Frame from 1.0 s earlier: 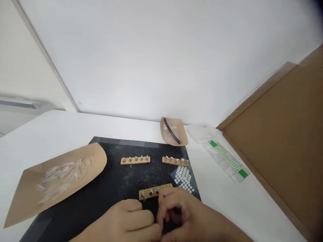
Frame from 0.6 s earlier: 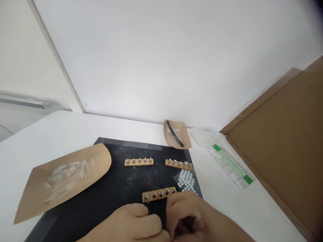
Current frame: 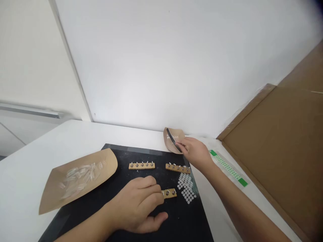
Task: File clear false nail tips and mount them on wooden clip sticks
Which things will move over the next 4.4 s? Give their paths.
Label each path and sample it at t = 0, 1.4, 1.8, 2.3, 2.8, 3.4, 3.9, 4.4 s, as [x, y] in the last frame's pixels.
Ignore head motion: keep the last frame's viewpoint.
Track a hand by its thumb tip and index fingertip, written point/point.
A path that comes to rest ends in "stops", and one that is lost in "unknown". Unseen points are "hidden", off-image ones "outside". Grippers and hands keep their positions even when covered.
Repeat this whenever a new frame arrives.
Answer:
wooden clip stick with five metal studs: [165, 194] hidden hidden hidden [147, 196] stops
left hand: [165, 210]/[164, 205] [149, 201]/[147, 198] [147, 199]/[147, 199] [147, 199]/[146, 200] [144, 206]/[145, 197] [142, 204]/[141, 195] stops
right hand: [178, 143]/[176, 145] [150, 203]/[149, 198] [149, 197]/[153, 201] [149, 197]/[154, 204] [149, 197]/[152, 202] [149, 199]/[149, 200] stops

